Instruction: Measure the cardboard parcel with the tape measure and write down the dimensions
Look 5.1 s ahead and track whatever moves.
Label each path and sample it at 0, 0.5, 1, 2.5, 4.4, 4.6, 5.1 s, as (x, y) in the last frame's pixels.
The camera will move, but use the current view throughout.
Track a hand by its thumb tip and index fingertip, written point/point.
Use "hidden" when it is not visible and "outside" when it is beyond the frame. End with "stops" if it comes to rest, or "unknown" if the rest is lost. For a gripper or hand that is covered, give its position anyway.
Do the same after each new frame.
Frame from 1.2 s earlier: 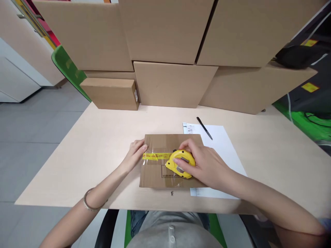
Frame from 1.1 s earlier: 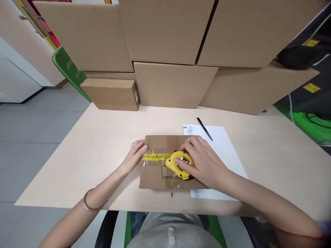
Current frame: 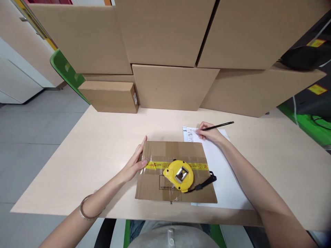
yellow tape measure: (180, 175) (180, 175) (180, 175) (173, 172) (149, 159) (193, 175) (202, 191)
black pen: (216, 126) (213, 126) (213, 128) (204, 145) stops
left hand: (145, 160)/(146, 138) (144, 160)/(146, 139) (144, 161)/(146, 139) (132, 150)/(152, 148) (132, 154)/(151, 146) (138, 159)/(151, 148) (187, 231)/(189, 204)
right hand: (193, 131)/(200, 131) (193, 127)/(192, 127) (191, 129)/(196, 132) (170, 180)/(173, 162) (153, 164)/(145, 155) (198, 178)/(185, 172) (207, 187)/(192, 191)

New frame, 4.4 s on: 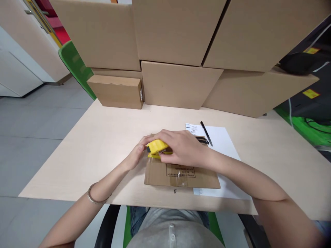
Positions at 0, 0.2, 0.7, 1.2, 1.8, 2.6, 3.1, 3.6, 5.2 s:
SF cardboard parcel with yellow tape: (181, 163) (181, 161) (180, 161) (180, 160) (180, 160) (176, 161) (189, 153) (187, 158) (190, 157)
yellow tape measure: (158, 147) (201, 159) (208, 175) (197, 125) (198, 139) (230, 150) (272, 131) (164, 142) (168, 141)
left hand: (141, 143)/(157, 138) (147, 146)/(158, 139) (193, 211)/(195, 189) (203, 215)/(205, 187) (200, 210)/(206, 192) unknown
right hand: (161, 151)/(154, 143) (205, 162)/(194, 156) (212, 172)/(198, 175) (200, 126)/(191, 121) (204, 142)/(192, 137) (228, 155)/(222, 149) (267, 129)/(260, 125) (162, 152)/(150, 140) (169, 147)/(161, 133)

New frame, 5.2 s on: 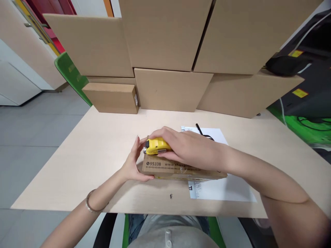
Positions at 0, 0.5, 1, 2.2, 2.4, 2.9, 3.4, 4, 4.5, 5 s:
SF cardboard parcel with yellow tape: (183, 161) (174, 161) hidden (176, 166) (176, 166) (176, 166) (176, 166) (174, 166) (176, 168) (175, 165)
yellow tape measure: (158, 146) (189, 151) (183, 159) (183, 159) (183, 159) (183, 159) (183, 159) (181, 164) (146, 153) (218, 153)
black pen: (200, 130) (200, 130) (200, 130) (208, 125) (207, 126) (208, 125) (200, 130) (197, 132) stops
left hand: (153, 179)/(136, 136) (148, 144)/(154, 139) unknown
right hand: (159, 152)/(152, 139) (185, 150)/(188, 138) (200, 130)/(201, 138) (188, 131)/(194, 133) (189, 130)/(189, 130) (188, 131)/(188, 129) (199, 137)/(206, 144) (177, 169)/(184, 158) (147, 160)/(139, 148) (215, 161)/(210, 150)

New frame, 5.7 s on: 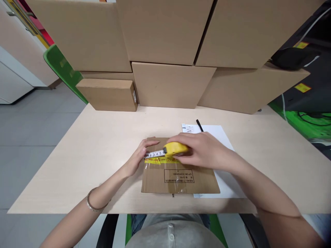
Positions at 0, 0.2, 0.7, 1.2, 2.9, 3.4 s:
SF cardboard parcel with yellow tape: (179, 165) (179, 168) (176, 165) (178, 164) (189, 156) (186, 160)
yellow tape measure: (176, 149) (152, 155) (218, 191) (202, 141) hidden (168, 144)
left hand: (145, 148)/(158, 143) (139, 143)/(157, 142) (193, 213)/(193, 190) (199, 216)/(210, 193) (147, 165)/(146, 131) (152, 181)/(136, 140)
right hand: (178, 156)/(168, 148) (161, 155)/(145, 152) (229, 189)/(214, 197) (206, 142)/(194, 143) unknown

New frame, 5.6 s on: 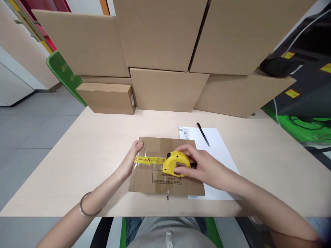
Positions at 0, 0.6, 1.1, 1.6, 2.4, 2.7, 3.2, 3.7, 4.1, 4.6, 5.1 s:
yellow tape measure: (177, 164) (175, 165) (175, 165) (175, 165) (175, 165) (175, 165) (173, 167) (176, 152) (143, 156) (211, 157) (216, 155)
black pen: (203, 134) (202, 131) (210, 129) (208, 130) (198, 133) (198, 137) (200, 135) stops
right hand: (175, 166)/(176, 155) (203, 138)/(206, 138) (188, 132)/(195, 133) (188, 133)/(187, 132) (193, 138)/(204, 147) (200, 139)/(206, 146) (165, 174)/(170, 158) (169, 161)/(174, 144) (139, 166)/(137, 148) (206, 165)/(202, 156) (211, 162)/(209, 156)

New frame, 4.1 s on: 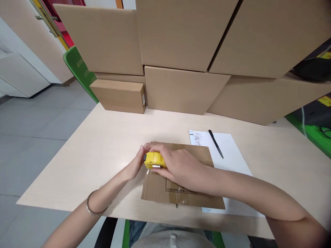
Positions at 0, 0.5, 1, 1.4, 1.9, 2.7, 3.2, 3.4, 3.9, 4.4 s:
SF cardboard parcel with yellow tape: (182, 176) (181, 173) (181, 173) (181, 175) (182, 174) (181, 172) (180, 171) (182, 172) (184, 173) (189, 161)
yellow tape measure: (155, 161) (230, 168) (236, 167) (162, 157) (228, 206) (202, 134) (217, 193) (238, 187) (263, 173) (213, 148)
left hand: (143, 144)/(158, 151) (154, 155)/(161, 149) (154, 155)/(161, 149) (149, 150)/(160, 148) (178, 200)/(187, 177) (206, 235)/(214, 206) (201, 239)/(200, 211) (155, 165)/(155, 147) (150, 153)/(150, 131) (162, 180)/(148, 135)
right hand: (151, 170)/(149, 151) (224, 176)/(219, 166) (229, 174)/(226, 167) (166, 164)/(159, 155) (229, 207)/(220, 205) (205, 136)/(195, 132) (227, 194)/(213, 192) (237, 195)/(229, 180) (260, 178)/(245, 163) (209, 159)/(202, 133)

